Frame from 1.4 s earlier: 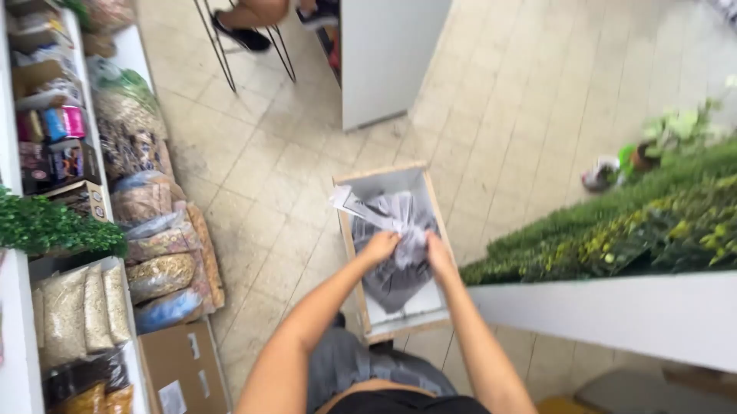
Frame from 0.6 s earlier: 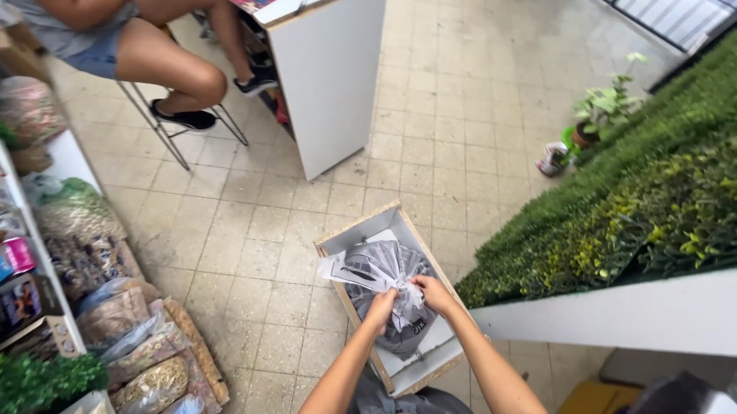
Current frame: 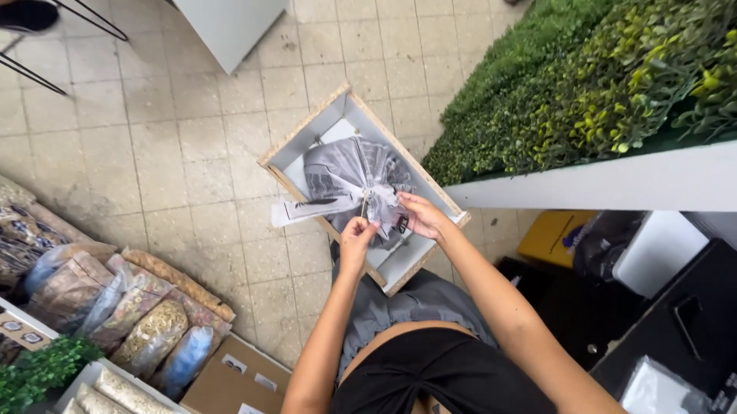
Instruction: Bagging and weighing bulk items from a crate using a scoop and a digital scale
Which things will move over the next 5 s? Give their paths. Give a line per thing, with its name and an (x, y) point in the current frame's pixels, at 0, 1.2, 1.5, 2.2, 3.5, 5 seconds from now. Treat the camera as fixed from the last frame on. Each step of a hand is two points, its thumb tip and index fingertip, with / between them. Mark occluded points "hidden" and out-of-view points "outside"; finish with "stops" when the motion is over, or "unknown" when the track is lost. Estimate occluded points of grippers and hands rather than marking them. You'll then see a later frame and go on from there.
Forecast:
tan rubber band: (365, 200) (368, 201) (351, 205) (363, 203) (374, 203) (368, 199)
left hand: (378, 222)/(369, 229) (374, 200)/(369, 209) (342, 212)/(345, 215) (373, 217)/(366, 215) (367, 262)/(370, 243) (347, 225)/(364, 206)
right hand: (398, 200)/(392, 192) (372, 216)/(379, 199) (371, 215)/(368, 212) (369, 219)/(366, 217) (387, 216)/(385, 210) (370, 201)/(369, 200)

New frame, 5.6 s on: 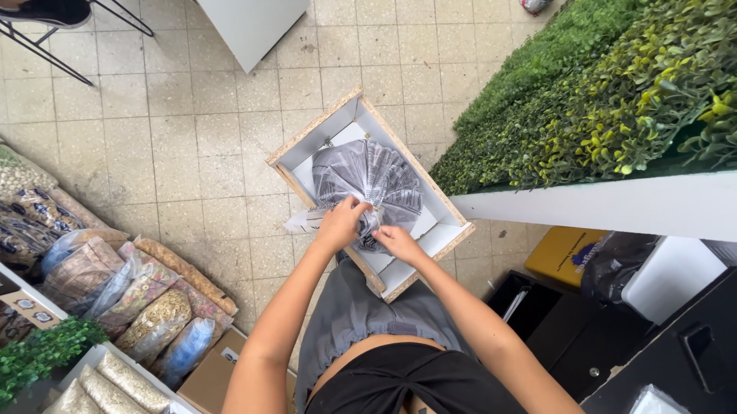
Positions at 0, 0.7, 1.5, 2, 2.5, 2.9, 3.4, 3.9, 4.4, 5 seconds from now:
tan rubber band: (374, 213) (380, 201) (394, 227) (391, 234) (377, 208) (380, 212) (372, 202) (389, 210) (359, 243) (372, 198)
left hand: (353, 228)/(369, 212) (368, 208)/(374, 198) (381, 236)/(379, 237) (394, 214)/(392, 220) (372, 214)/(377, 212) (383, 216)/(382, 210) (371, 212)/(374, 197) (406, 252)/(407, 251) (343, 248)/(351, 243) (355, 202)/(362, 206)
right hand: (373, 232)/(382, 243) (375, 227)/(389, 217) (397, 216)/(406, 222) (393, 239)/(392, 250) (373, 237)/(373, 236) (418, 230)/(413, 235) (393, 202)/(391, 195) (395, 201)/(390, 196) (363, 263)/(359, 267) (392, 194)/(388, 189)

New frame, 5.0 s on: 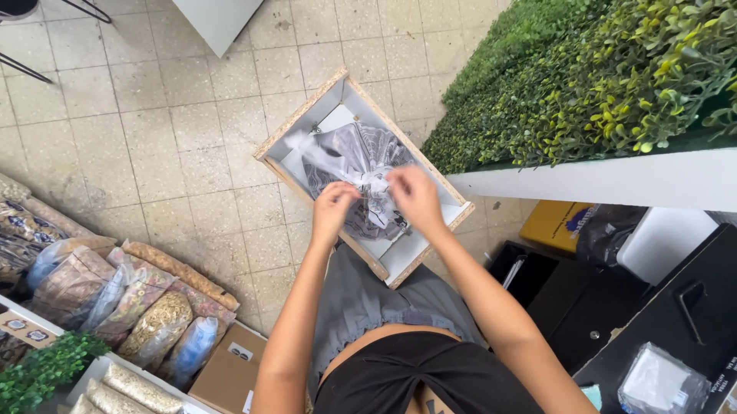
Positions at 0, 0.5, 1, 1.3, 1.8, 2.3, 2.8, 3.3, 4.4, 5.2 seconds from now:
white chipboard crate: (363, 178) (363, 178) (363, 178) (362, 185) (357, 193) (348, 192) (381, 230) (407, 239) (415, 250) (432, 265)
printed plastic sack of brown pellets: (360, 178) (360, 179) (358, 190) (358, 190) (358, 190) (358, 190) (358, 190) (358, 190) (358, 190) (426, 255)
tan rubber band: (368, 187) (387, 188) (394, 245) hidden hidden hidden hidden hidden hidden hidden
left hand: (351, 193)/(359, 196) (387, 193)/(395, 191) (398, 259)/(399, 255) (338, 264)/(338, 261) (369, 270)/(370, 267) (375, 270)/(372, 273) (413, 307)/(408, 309) (413, 321)/(413, 322) (334, 239)/(320, 239) (435, 292)/(428, 273)
right hand: (389, 181)/(385, 177) (373, 192)/(369, 185) (393, 251)/(393, 252) (409, 284)/(402, 267) (403, 266)/(406, 267) (397, 267)/(399, 270) (431, 297)/(433, 300) (459, 310)/(457, 314) (475, 310)/(476, 311) (445, 299)/(455, 272)

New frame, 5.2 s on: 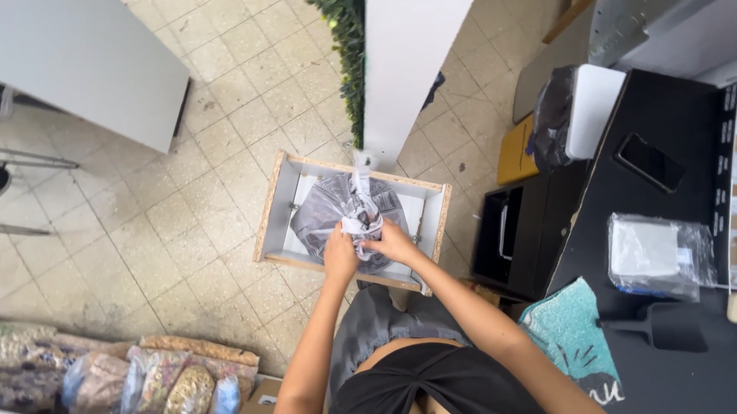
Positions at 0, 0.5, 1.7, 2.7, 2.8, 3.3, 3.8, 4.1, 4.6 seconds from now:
printed plastic sack of brown pellets: (348, 219) (350, 223) (357, 228) (362, 229) (364, 229) (357, 226) stops
left hand: (359, 245)/(348, 231) (329, 266)/(326, 256) (295, 230)/(292, 237) (318, 217)/(301, 206) (313, 218)/(296, 207) (302, 223)/(282, 206) (390, 306)/(410, 306) (482, 298)/(490, 301) (509, 316)/(515, 314)
right hand: (357, 242)/(364, 217) (414, 225)/(409, 218) (414, 265)/(407, 278) (391, 254)/(389, 255) (394, 247)/(393, 242) (407, 248)/(402, 227) (426, 305)/(417, 252) (468, 295)/(455, 268) (578, 279)/(569, 269)

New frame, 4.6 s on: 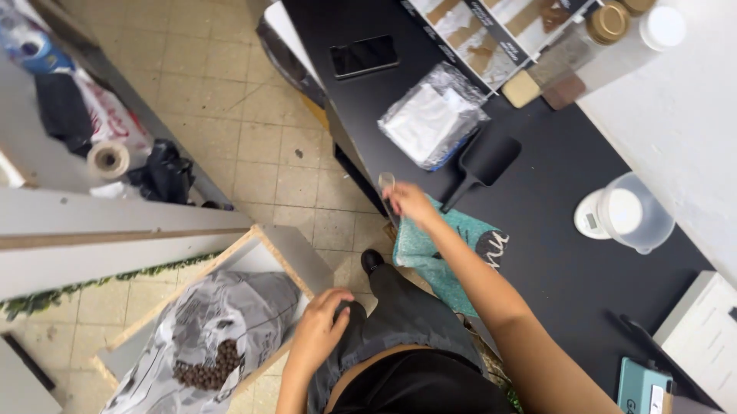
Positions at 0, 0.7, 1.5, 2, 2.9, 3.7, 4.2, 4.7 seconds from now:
tan rubber band: (387, 184) (408, 58) stops
teal towel: (455, 255) (452, 254) (466, 267) (374, 189) (336, 22) stops
white digital scale: (608, 214) (608, 214) (608, 214) (608, 214) (608, 214) (571, 211) (488, 231) (459, 249)
clear plastic bowl: (636, 213) (636, 213) (636, 213) (636, 213) (645, 211) (606, 214) (521, 242) (534, 257)
left hand: (347, 309)/(353, 301) (392, 300)/(397, 295) (396, 334)/(396, 300) (401, 189)/(375, 169) (392, 138)/(394, 120) (379, 176)/(383, 169) (434, 256)/(445, 240) (457, 276)/(448, 236)
right hand: (395, 197)/(383, 198) (445, 267)/(455, 249) (492, 270)/(491, 261) (462, 269)/(452, 257) (673, 247)/(666, 239) (633, 205)/(620, 201) (539, 210)/(526, 206) (564, 266)/(554, 254)

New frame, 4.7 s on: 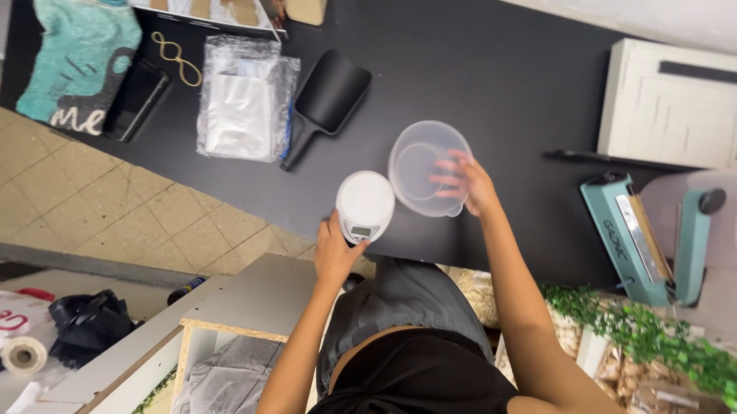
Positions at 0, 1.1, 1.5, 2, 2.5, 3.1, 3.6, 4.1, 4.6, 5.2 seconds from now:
clear plastic bowl: (431, 169) (455, 206) (458, 206) (465, 170) (471, 159) stops
pack of small clear bags: (240, 109) (240, 109) (240, 109) (240, 109) (240, 109) (230, 156) (276, 208) (254, 233) (251, 309) (261, 351)
left hand: (367, 244)/(336, 212) (363, 243)/(335, 211) (360, 243)/(334, 212) (307, 285)/(301, 272) (296, 309)/(293, 299) (300, 316)/(301, 301) (280, 227)/(273, 227) (263, 294)/(241, 275) (230, 359)/(226, 336) (223, 388)/(221, 351)
right hand: (461, 158)/(450, 149) (497, 204)/(482, 197) (501, 203)/(482, 197) (501, 173)/(499, 166) (330, 161)/(319, 153) (270, 182)/(261, 188) (302, 209)/(292, 187) (281, 240)/(277, 233) (260, 323)/(237, 307) (239, 307)/(239, 302)

